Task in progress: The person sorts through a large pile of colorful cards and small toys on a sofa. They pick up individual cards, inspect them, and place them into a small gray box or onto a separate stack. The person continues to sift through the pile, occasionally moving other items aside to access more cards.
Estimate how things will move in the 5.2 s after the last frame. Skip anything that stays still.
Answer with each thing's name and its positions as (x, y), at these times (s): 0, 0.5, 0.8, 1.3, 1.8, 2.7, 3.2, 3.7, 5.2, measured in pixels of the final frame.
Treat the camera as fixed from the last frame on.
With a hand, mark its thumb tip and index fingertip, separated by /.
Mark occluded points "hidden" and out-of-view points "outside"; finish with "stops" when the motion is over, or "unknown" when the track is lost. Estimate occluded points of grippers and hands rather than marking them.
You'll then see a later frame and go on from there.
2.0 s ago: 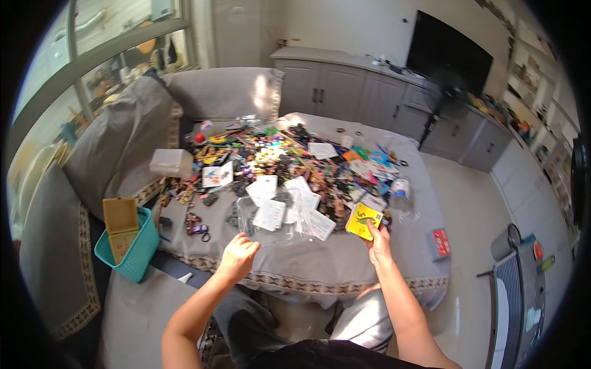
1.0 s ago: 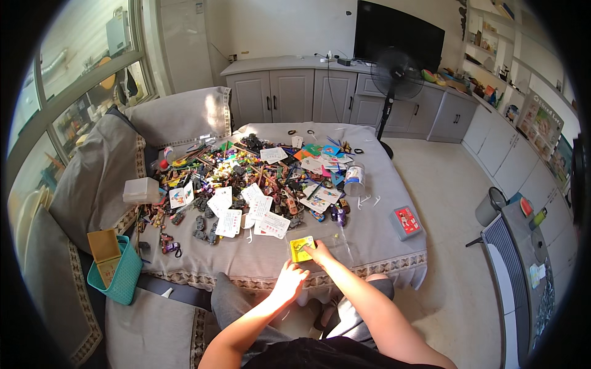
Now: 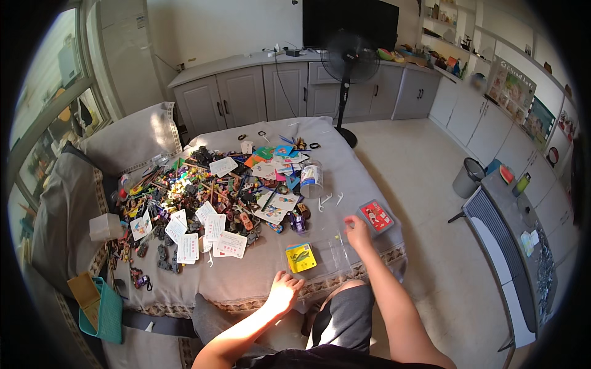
clear plastic hinged box: (316, 254) (305, 250) (307, 246) (331, 242) (337, 234) (335, 242) stops
card stack with yellow vegetable card on top: (300, 258) (291, 257) (290, 254) (318, 251) (326, 244) (325, 252) stops
blue picture card: (283, 150) (283, 150) (283, 150) (283, 150) (283, 150) (283, 150) (283, 150) (276, 157) (197, 214)
left hand: (295, 288)/(302, 281) (289, 289)/(294, 281) (296, 282)/(299, 278) (337, 270)/(330, 248) (317, 266)/(303, 237) (276, 261)/(266, 239) (236, 237)/(225, 220) (222, 230)/(212, 213) (230, 237)/(209, 220)
right hand: (342, 228)/(341, 222) (307, 214)/(309, 205) (320, 216)/(325, 202) (341, 238)/(345, 225) (334, 235)/(335, 223) (316, 227)/(321, 212) (276, 180)/(281, 166) (278, 163)/(291, 157) (246, 189)/(245, 183)

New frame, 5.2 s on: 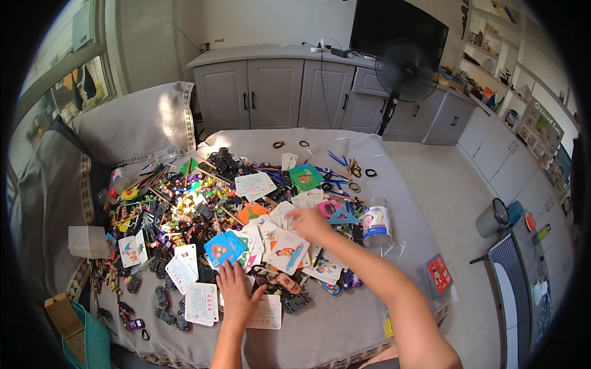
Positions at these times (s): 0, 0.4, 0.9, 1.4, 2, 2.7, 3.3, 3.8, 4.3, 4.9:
small white card: (289, 161) (289, 161) (289, 161) (289, 161) (296, 163) (313, 224) (395, 332) (451, 286) (464, 279) (449, 276)
green picture card: (306, 177) (305, 175) (282, 216) (236, 263) (241, 260) stops
left hand: (265, 287)/(236, 261) (268, 288)/(237, 260) (266, 292)/(239, 262) (228, 272)/(236, 267) (227, 277)/(230, 274) (240, 275)/(236, 272) (378, 339)/(373, 326) (415, 333)/(428, 311) (378, 321)/(386, 307) (418, 310)/(420, 296)
right hand: (293, 223)/(291, 213) (294, 188)/(315, 166) (283, 231)/(279, 205) (255, 261)/(232, 250) (296, 168)/(308, 151) (323, 224)/(321, 221) (400, 329)/(395, 323) (449, 286)/(448, 283) (450, 283)/(461, 272) (430, 284)/(449, 271)

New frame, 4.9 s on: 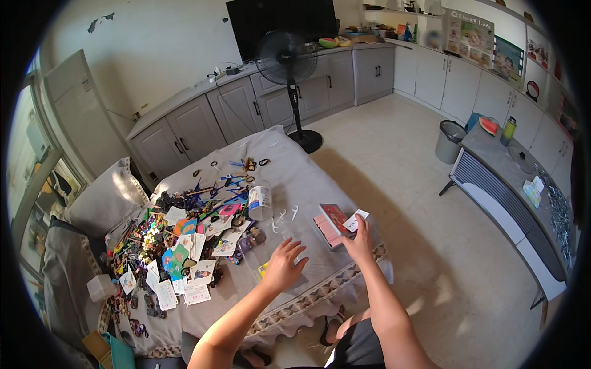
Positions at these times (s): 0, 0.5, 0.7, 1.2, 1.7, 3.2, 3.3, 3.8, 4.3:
gray card box with red lid label: (331, 225) (342, 222) (343, 223) (349, 221) (348, 224) (336, 224) (334, 223) (329, 213) (329, 213)
small white card: (356, 220) (371, 217) (377, 216) (393, 212) (376, 203) hidden hidden hidden hidden
left hand: (307, 261)/(304, 248) (331, 264)/(337, 242) (328, 264)/(334, 246) (343, 254)/(326, 215) (341, 252)/(329, 215) (321, 284)/(322, 272) (318, 286)/(319, 274) (224, 306)/(221, 300) (200, 298)/(198, 293)
right hand: (340, 234)/(360, 215) (362, 224)/(367, 222) (364, 225)/(369, 224) (371, 221)/(400, 209) (373, 216)/(378, 201) (322, 244)/(333, 218) (320, 243)/(330, 217) (297, 236)/(297, 217) (225, 291)/(215, 274)

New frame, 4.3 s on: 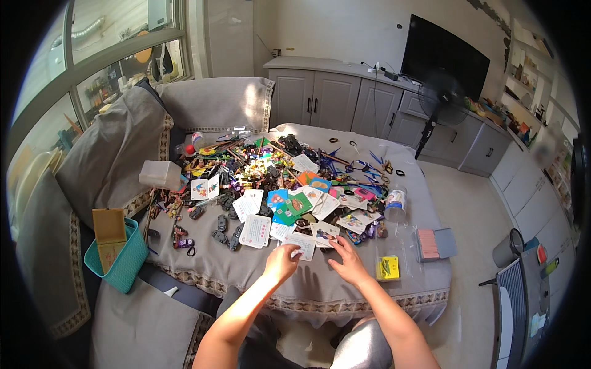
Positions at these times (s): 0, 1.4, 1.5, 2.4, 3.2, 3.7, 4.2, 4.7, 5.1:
green picture card: (297, 205) hidden hidden hidden (276, 199) (279, 200) (293, 219) stops
blue picture card: (277, 198) (277, 198) (277, 198) (279, 196) (282, 206) (287, 217) (291, 228) stops
card bunch with yellow vehicle card on top: hidden (290, 215) (301, 225) (324, 243) stops
left hand: (300, 255)/(299, 248) (286, 206)/(286, 203) (297, 215)/(299, 212) (292, 211)/(286, 207) (295, 214)/(275, 201) (275, 209)/(277, 196) (293, 239)/(287, 217) (301, 230)/(288, 214) (304, 229)/(291, 214)
right hand: (331, 261)/(332, 242) (324, 249)/(329, 232) (323, 243)/(332, 225) (330, 241)/(332, 234) stops

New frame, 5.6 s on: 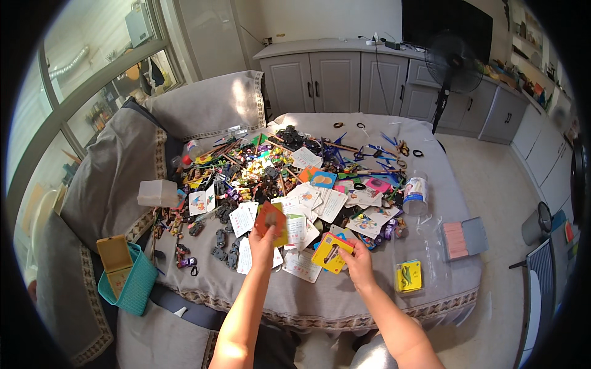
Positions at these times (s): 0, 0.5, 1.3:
card bunch with yellow vehicle card on top: (332, 254) (329, 257) (321, 276)
card bunch with orange card on top: (272, 224) (325, 253) (319, 282)
left hand: (275, 227)/(271, 212) (317, 253)/(325, 245) (318, 253)/(333, 257)
right hand: (340, 249)/(342, 241) (336, 252)/(341, 243) (323, 288)/(318, 255)

